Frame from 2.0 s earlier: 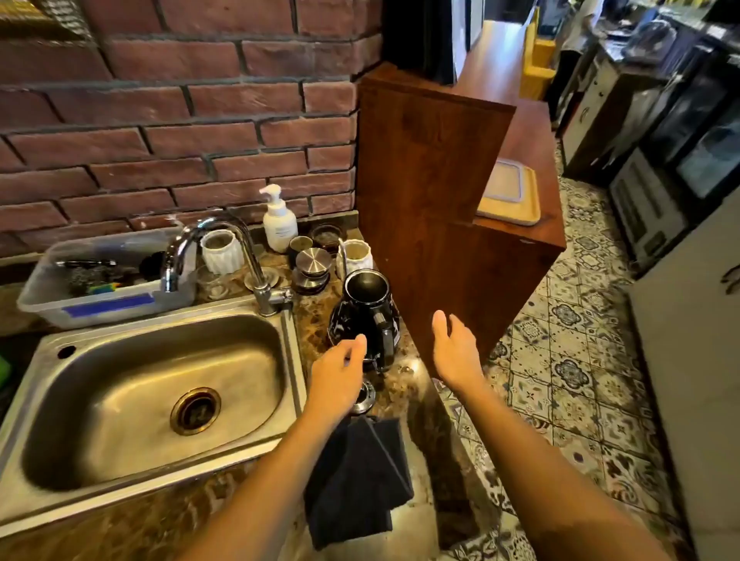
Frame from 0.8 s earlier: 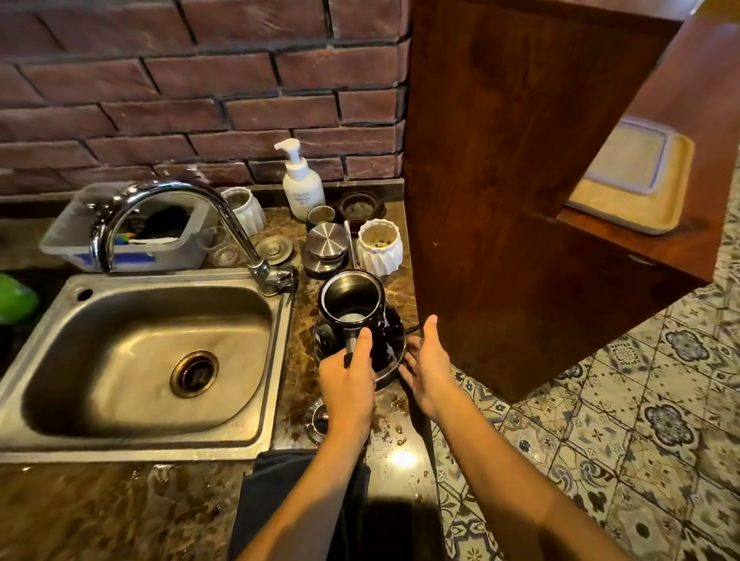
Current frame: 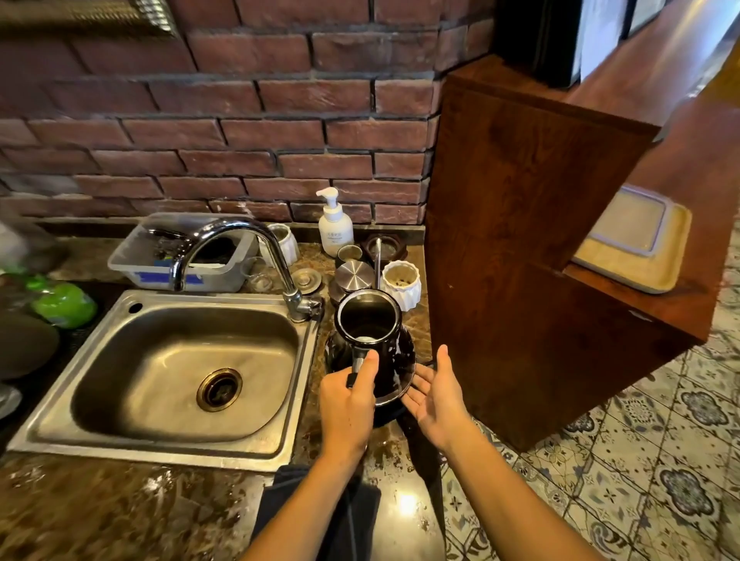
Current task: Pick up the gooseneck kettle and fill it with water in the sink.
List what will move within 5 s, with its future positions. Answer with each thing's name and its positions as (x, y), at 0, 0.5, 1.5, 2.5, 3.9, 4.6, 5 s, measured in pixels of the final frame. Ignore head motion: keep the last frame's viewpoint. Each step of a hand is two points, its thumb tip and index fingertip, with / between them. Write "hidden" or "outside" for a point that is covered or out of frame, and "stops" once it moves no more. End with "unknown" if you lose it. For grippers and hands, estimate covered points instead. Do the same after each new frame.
black gooseneck kettle: (370, 345) (323, 344) (32, 394) (34, 395) (161, 343) (161, 329) (163, 331)
left hand: (375, 354)/(383, 397) (329, 354)/(330, 410) (43, 406)/(42, 480) (51, 401)/(67, 451) (172, 345)/(164, 381) (165, 331)/(165, 371) (167, 333)/(164, 373)
right hand: (436, 349)/(402, 366) (409, 338)/(374, 360) (227, 365)/(206, 385) (201, 365)/(177, 393) (268, 346)/(267, 348) (307, 303)/(306, 303) (327, 304)/(327, 300)

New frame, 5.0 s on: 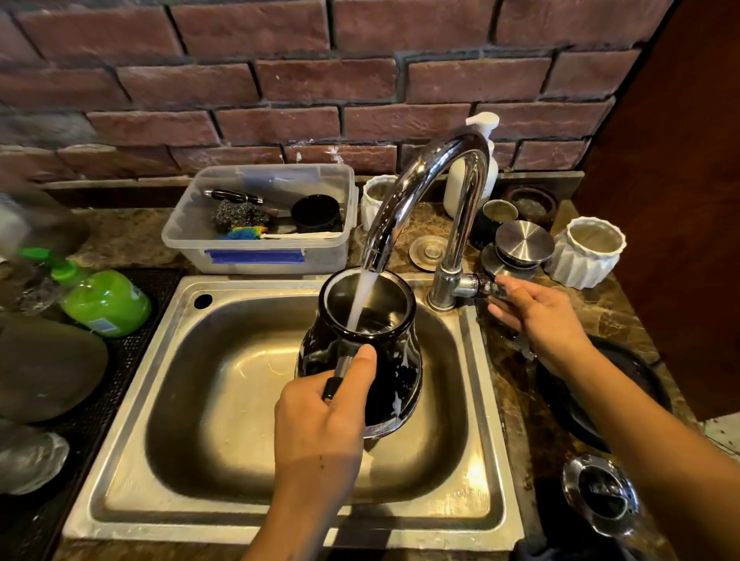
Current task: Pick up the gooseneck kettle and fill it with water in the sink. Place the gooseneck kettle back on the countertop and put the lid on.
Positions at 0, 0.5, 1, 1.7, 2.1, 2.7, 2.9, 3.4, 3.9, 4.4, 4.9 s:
black gooseneck kettle: (363, 350) (358, 364) (360, 368) (343, 367) (344, 374) (345, 368) (348, 369) (356, 366) (344, 370) (287, 367) hidden
left hand: (369, 353)/(375, 429) (366, 371)/(376, 431) (363, 380)/(354, 454) (350, 378)/(361, 448) (352, 382)/(372, 443) (352, 375)/(371, 450) (354, 378)/(365, 454) (363, 368)/(379, 445) (346, 375)/(351, 457) (293, 368)/(320, 494) unknown
right hand: (508, 282)/(495, 278) (510, 281)/(494, 277) (509, 279)/(496, 277) (505, 279)/(492, 272) (511, 284)/(497, 274) (510, 283)/(497, 275) (511, 282)/(499, 274) (490, 286)/(492, 274) (468, 315)/(492, 301) (408, 350)/(382, 371) (432, 303)/(374, 338)

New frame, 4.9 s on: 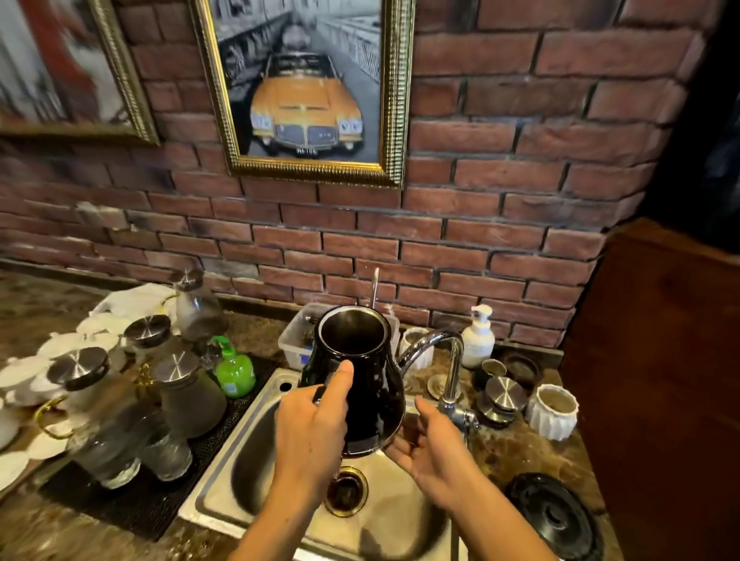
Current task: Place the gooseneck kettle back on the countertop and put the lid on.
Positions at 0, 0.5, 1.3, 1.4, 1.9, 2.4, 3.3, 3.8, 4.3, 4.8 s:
black gooseneck kettle: (354, 376) (337, 362) (226, 449) (223, 473) outside outside outside outside outside outside
left hand: (351, 366)/(326, 433) (316, 340)/(288, 415) (146, 478)/outside (139, 512)/outside outside outside outside outside outside outside
right hand: (413, 402)/(387, 411) (409, 388)/(382, 396) (340, 479)/(307, 494) (335, 501)/(303, 514) outside outside outside outside outside outside

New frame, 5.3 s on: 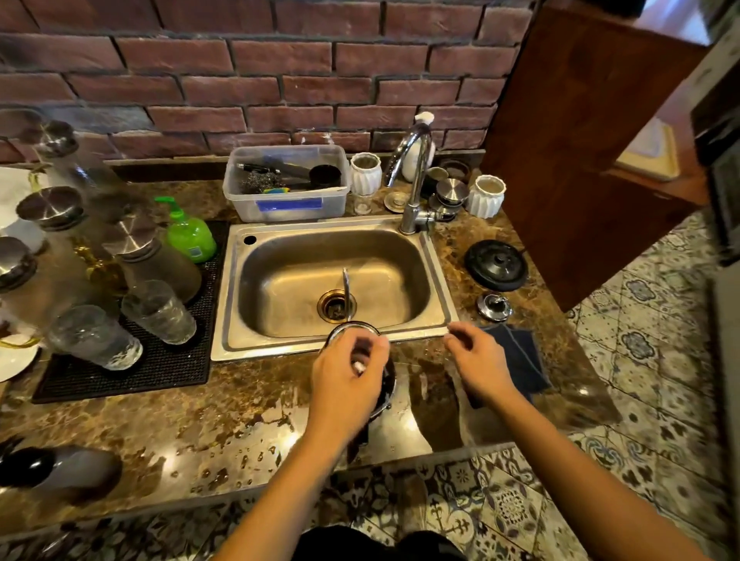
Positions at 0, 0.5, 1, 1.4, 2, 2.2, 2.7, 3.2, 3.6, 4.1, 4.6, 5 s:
round steel kettle lid with black knob: (494, 307) (495, 304) (487, 309) (488, 311) (474, 282) (457, 276) (385, 303) (353, 344) stops
left hand: (383, 339)/(383, 347) (480, 289)/(475, 287) (484, 312)/(466, 305) (489, 310)/(475, 304) (467, 288)/(466, 279) (449, 284)/(446, 271) (365, 315)/(366, 297) (338, 361)/(333, 346) (341, 365)/(329, 349) (355, 362)/(344, 329) stops
right hand: (447, 336)/(445, 324) (500, 298)/(500, 286) (505, 304)/(497, 293) (505, 301)/(500, 298) (492, 280)/(489, 272) (474, 276)/(471, 267) (399, 299)/(392, 290) (360, 338)/(356, 332) (355, 342)/(352, 338) (362, 357)/(362, 328) stops

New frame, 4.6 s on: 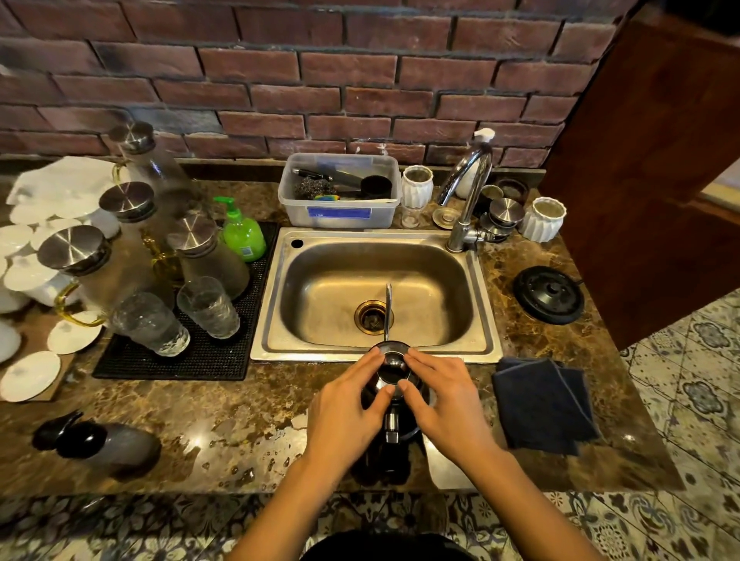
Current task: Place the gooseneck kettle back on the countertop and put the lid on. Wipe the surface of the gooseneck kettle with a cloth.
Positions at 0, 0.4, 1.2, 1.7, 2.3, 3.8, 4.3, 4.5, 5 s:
dark navy cloth: (543, 405) (543, 405) (543, 405) (543, 405) (534, 406) (554, 408) (599, 376) (606, 382) (589, 377)
left hand: (393, 383)/(385, 347) (393, 384)/(385, 347) (400, 381)/(394, 343) (517, 370)/(512, 348) (519, 384)/(509, 371) (543, 380)/(554, 377) (615, 366)/(634, 358) (625, 361)/(642, 358) (596, 347)/(613, 343)
right hand: (401, 387)/(405, 356) (402, 387)/(406, 355) (406, 385)/(407, 355) (511, 389)/(507, 360) (567, 380)/(558, 367) (586, 387)/(597, 385) (615, 386)/(590, 349) (611, 382)/(589, 354) (591, 365)/(585, 369)

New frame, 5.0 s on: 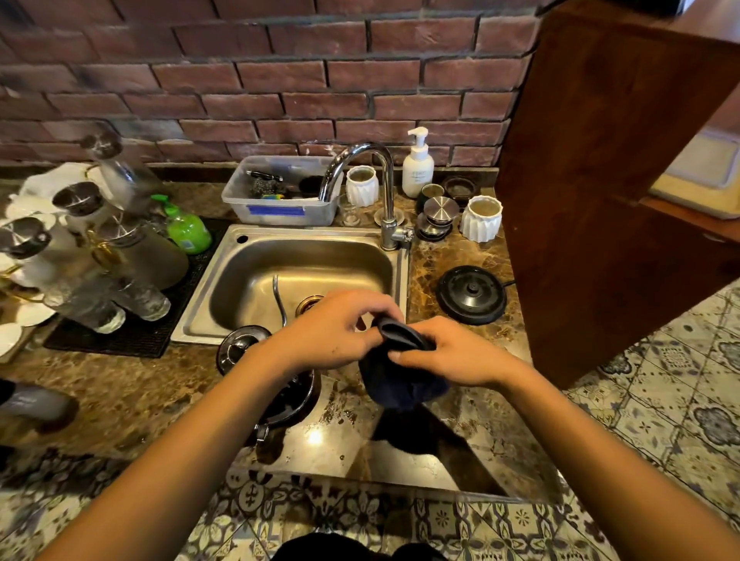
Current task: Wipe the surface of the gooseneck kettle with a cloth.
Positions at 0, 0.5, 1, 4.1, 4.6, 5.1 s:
dark navy cloth: (401, 367) (395, 344) (364, 334) hidden (315, 379) (325, 355)
left hand: (391, 334)/(405, 331) (357, 320)/(353, 316) (309, 307)/(318, 296) (261, 319)/(287, 318) (261, 313)/(279, 319) (257, 317)/(285, 310)
right hand: (391, 353)/(394, 357) (393, 320)/(368, 310) (323, 322)/(311, 312) unknown

